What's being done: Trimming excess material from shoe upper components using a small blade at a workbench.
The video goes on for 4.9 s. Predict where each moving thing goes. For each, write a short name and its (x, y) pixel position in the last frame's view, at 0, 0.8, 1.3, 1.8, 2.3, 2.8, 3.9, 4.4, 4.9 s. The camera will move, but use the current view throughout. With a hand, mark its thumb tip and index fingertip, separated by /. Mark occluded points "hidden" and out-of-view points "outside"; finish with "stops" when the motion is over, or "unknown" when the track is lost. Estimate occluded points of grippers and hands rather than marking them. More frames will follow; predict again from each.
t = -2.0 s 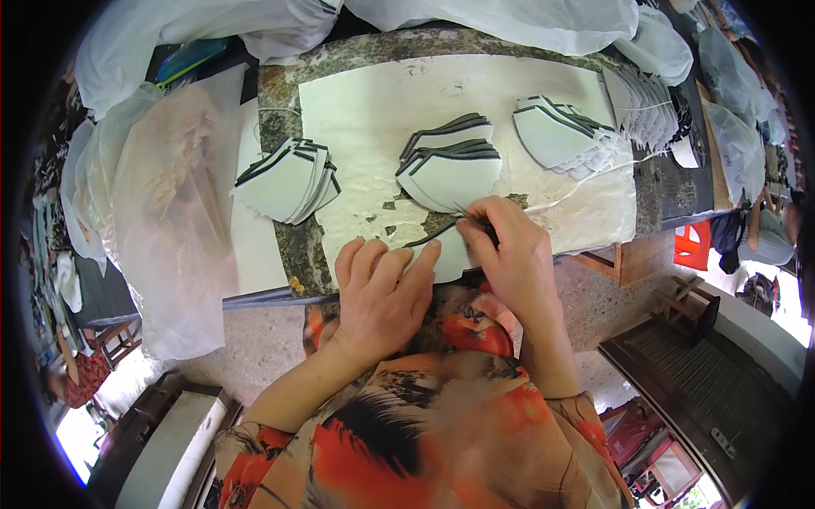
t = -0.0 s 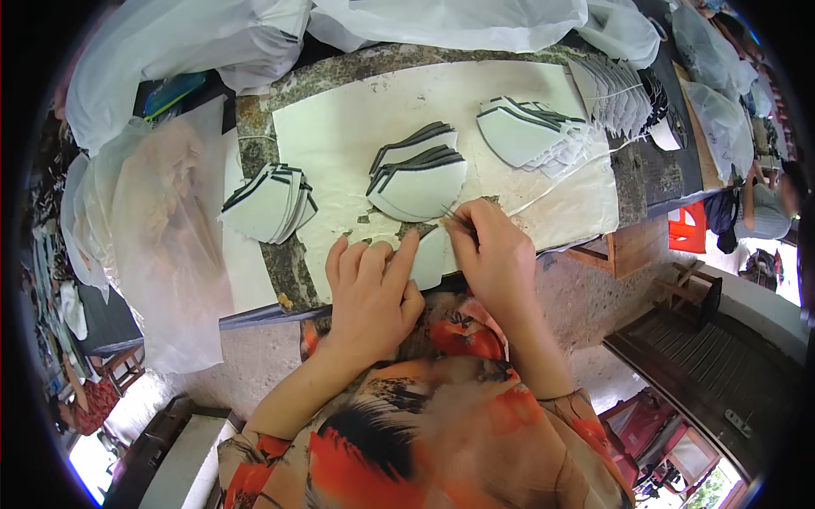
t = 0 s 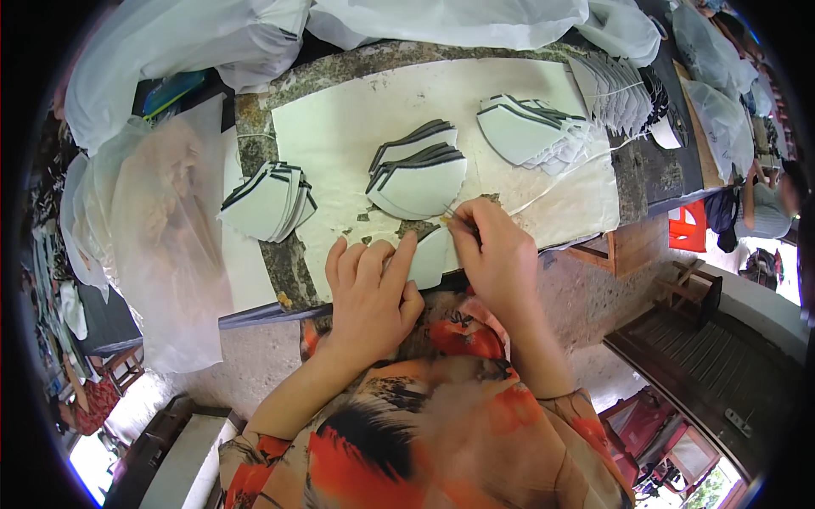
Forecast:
small dark thread snips: (463, 224) (477, 237) (459, 249) (451, 233) (466, 220) (503, 206) (598, 195) (496, 194) (487, 217)
white shoe piece with black edge: (429, 257) (422, 282) (403, 289) (424, 281) (435, 274) (436, 272) (520, 133) stops
long thin white tape: (555, 183) (576, 183) (574, 177) (581, 178) (582, 181) (590, 166) (629, 145) stops
left hand: (403, 282)/(412, 236) (442, 261)/(435, 256) (427, 252)/(428, 253) (436, 246)/(440, 241) (448, 240)/(451, 236) (449, 239)/(452, 236) (407, 216)/(405, 171) (406, 214)/(416, 171) (408, 215)/(415, 154)
right hand: (455, 223)/(465, 217) (459, 247)/(456, 236) (466, 256)/(459, 237) (464, 239)/(459, 229) (482, 214)/(471, 245) (491, 208)/(476, 222) (584, 176)/(587, 157) (467, 195)/(474, 171) (449, 215)/(458, 200)

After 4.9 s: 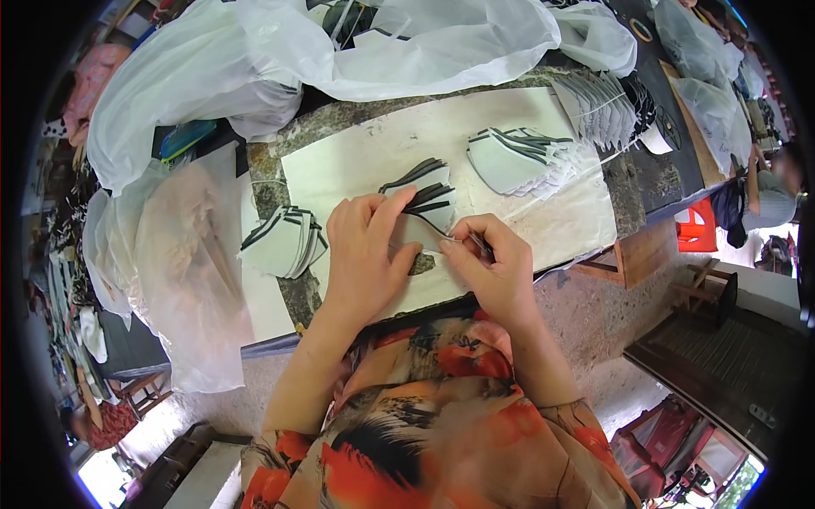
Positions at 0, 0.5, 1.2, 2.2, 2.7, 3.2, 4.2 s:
small dark thread snips: (481, 246) (513, 256) (495, 288) (429, 286) (432, 281) (429, 279) hidden
white shoe piece with black edge: (415, 234) (426, 245) (433, 292) (395, 296) (396, 298) (396, 297) (408, 295)
long thin white tape: (611, 158) (611, 158) (571, 206) (544, 215) stops
left hand: (410, 249)/(410, 193) (415, 258)/(406, 229) (460, 300)/(456, 277) (403, 334)/(402, 309) (398, 328)/(403, 307) (398, 328)/(402, 308) (405, 324)/(395, 285)
right hand: (446, 247)/(454, 232) (467, 256)/(480, 251) (473, 290)/(472, 224) (400, 287)/(412, 283) (408, 281)/(420, 277) (407, 282)/(417, 279) unknown

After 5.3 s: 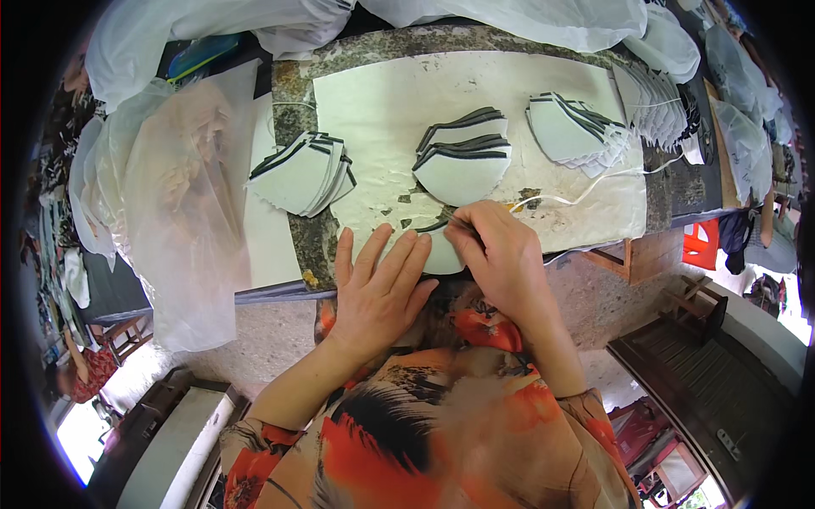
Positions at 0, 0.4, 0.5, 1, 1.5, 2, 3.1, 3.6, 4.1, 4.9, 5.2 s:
small dark thread snips: (467, 229) (480, 223) (488, 217) (490, 205) (491, 203) (495, 208) (504, 251) (513, 249) (511, 247) (468, 242) (467, 229)
white shoe piece with black edge: (436, 251) (442, 248) (446, 245) (451, 244) (454, 243) (454, 242) (439, 287) (439, 291) (430, 278) (411, 277) (410, 275)
long thin white tape: (587, 192) (587, 192) (588, 192) (593, 188) (592, 189) (592, 189) (609, 200) (613, 200) (613, 199) (599, 190) (604, 190)
left hand: (427, 283)/(424, 239) (433, 281)/(429, 237) (438, 279)/(435, 234) (445, 277)/(446, 228) (446, 273)/(455, 222) (448, 270)/(442, 213) (445, 276)/(434, 276) (462, 284)/(455, 274) (454, 265)/(449, 256) (436, 236)/(435, 241) (431, 233)/(432, 235)
right hand: (454, 231)/(462, 223) (463, 223)/(471, 217) (471, 219)/(479, 213) (476, 208)/(486, 205) (477, 206)/(489, 204) (487, 209)/(495, 208) (472, 268)/(478, 264) (479, 266)/(483, 267) (481, 253)/(478, 250) (486, 255)/(475, 229) (483, 247)/(476, 225)

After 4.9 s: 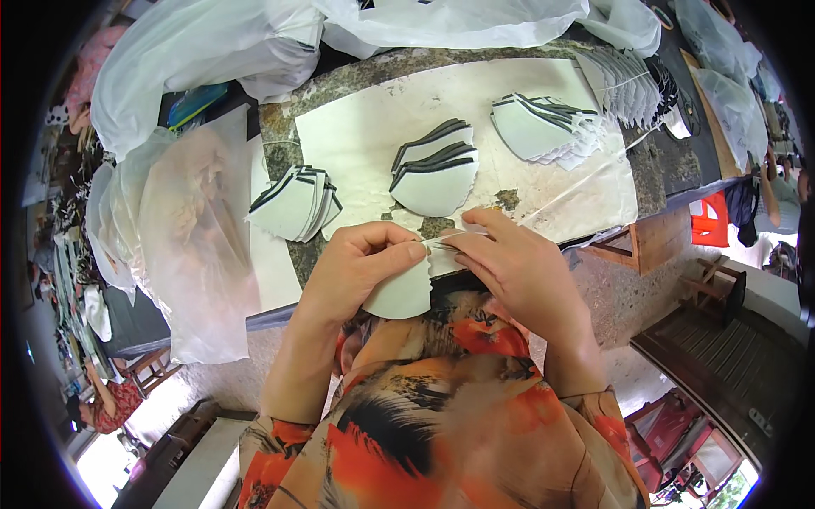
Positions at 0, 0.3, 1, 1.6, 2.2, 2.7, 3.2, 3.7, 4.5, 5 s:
small dark thread snips: (451, 249) (447, 237) (449, 248) (454, 239) (454, 239) (493, 235) (510, 237) (531, 221) (599, 157) (508, 202)
white shoe piece with black edge: (400, 288) (399, 285) (405, 293) (425, 274) (427, 270) (427, 289) (449, 277) (459, 268) (528, 131) (525, 129)
long thin white tape: (573, 181) (578, 176) (570, 181) (575, 182) (576, 181) (577, 166) (570, 162) (606, 147) (645, 133) (645, 133)
left hand: (418, 247)/(421, 252) (413, 245)/(416, 247) (415, 252)/(422, 246) (436, 254)/(436, 244) (434, 252)/(436, 242) (441, 254)/(439, 253) (462, 258)/(461, 220) (438, 260)/(436, 264) (418, 217)/(413, 175) (421, 215)/(417, 191)
right hand: (469, 260)/(456, 236) (464, 252)/(456, 233) (457, 257)/(452, 243) (465, 231)/(453, 252) (466, 231)/(449, 259) (455, 259)/(453, 243) (475, 251)/(475, 254) (498, 229)/(497, 235) (574, 147)/(572, 142) (470, 202)/(474, 178)

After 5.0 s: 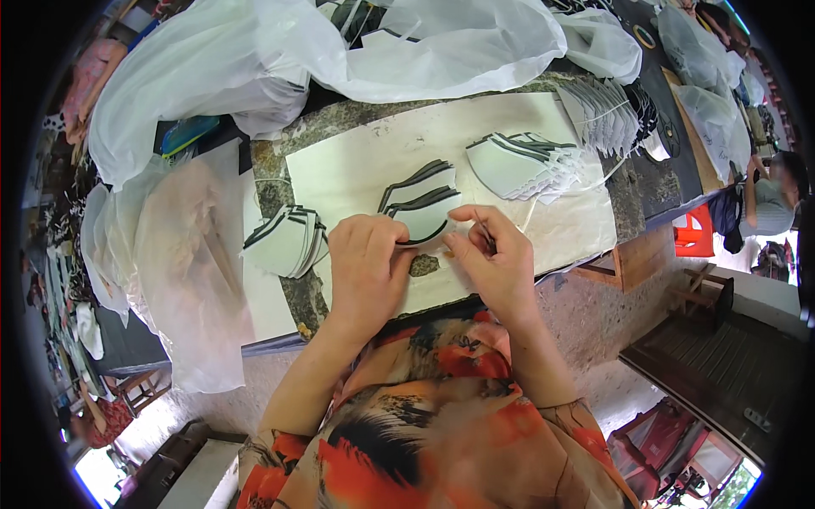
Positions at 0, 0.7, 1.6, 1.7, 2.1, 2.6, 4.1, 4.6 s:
small dark thread snips: (488, 238) (471, 304) (437, 282) (423, 273) (411, 277) (410, 279) (447, 266) (449, 260)
white shoe piece with black edge: (420, 230) (402, 259) (400, 289) (396, 289) (392, 293) (393, 302) (419, 292) (422, 291)
long thin white tape: (599, 182) (532, 233) (520, 229) (520, 227) (520, 228) (520, 230) (525, 219) (528, 217)
left hand: (406, 251)/(401, 230) (430, 294)/(435, 300) (414, 334)/(414, 305) (414, 335)/(413, 307) (411, 332)/(411, 308) (400, 328)/(406, 304) (405, 309)/(407, 282) (397, 314)/(414, 280)
right hand: (451, 239)/(456, 216) (451, 312)/(440, 312) (411, 283)/(416, 278) (406, 279)/(415, 274) (405, 286)/(412, 274) (405, 286)/(413, 276) (441, 273)/(450, 262) (438, 267)/(450, 257)

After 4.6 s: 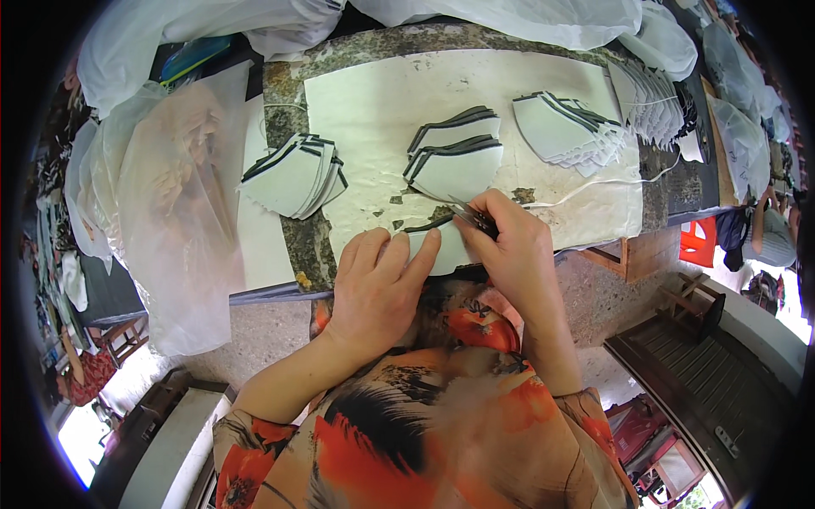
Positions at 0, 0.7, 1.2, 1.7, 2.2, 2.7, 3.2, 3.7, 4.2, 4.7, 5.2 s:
small dark thread snips: (476, 218) (485, 210) (482, 211) (494, 224) (483, 248) (477, 253) (481, 257) (482, 265) (480, 245) (485, 221) (502, 221)
white shoe piece with black edge: (442, 248) (448, 246) (442, 246) (442, 253) (432, 266) (432, 278) (431, 284) (413, 269) (426, 269) (449, 262) (453, 263)
long thin white tape: (586, 186) (590, 185) (588, 187) (594, 193) (589, 193) (585, 195) (587, 197) (602, 195) (595, 192) (600, 191) (611, 187)
left hand: (410, 271)/(436, 235) (412, 270)/(447, 229) (417, 263)/(419, 219) (418, 269)/(417, 231) (415, 275)/(422, 238) (442, 270)/(430, 262) (436, 274)/(429, 266) (430, 250)/(435, 243) (438, 258)/(444, 240) (458, 255)/(461, 238) (462, 252)/(464, 237)
right hand: (463, 224)/(477, 215) (473, 213)/(486, 207) (473, 218)/(488, 211) (470, 245)/(479, 222) (468, 262)/(475, 237) (463, 266)/(469, 252) (460, 271)/(463, 261) (484, 273)/(471, 263) (475, 254)/(470, 233) (510, 218)/(482, 247) (517, 206)/(489, 247)

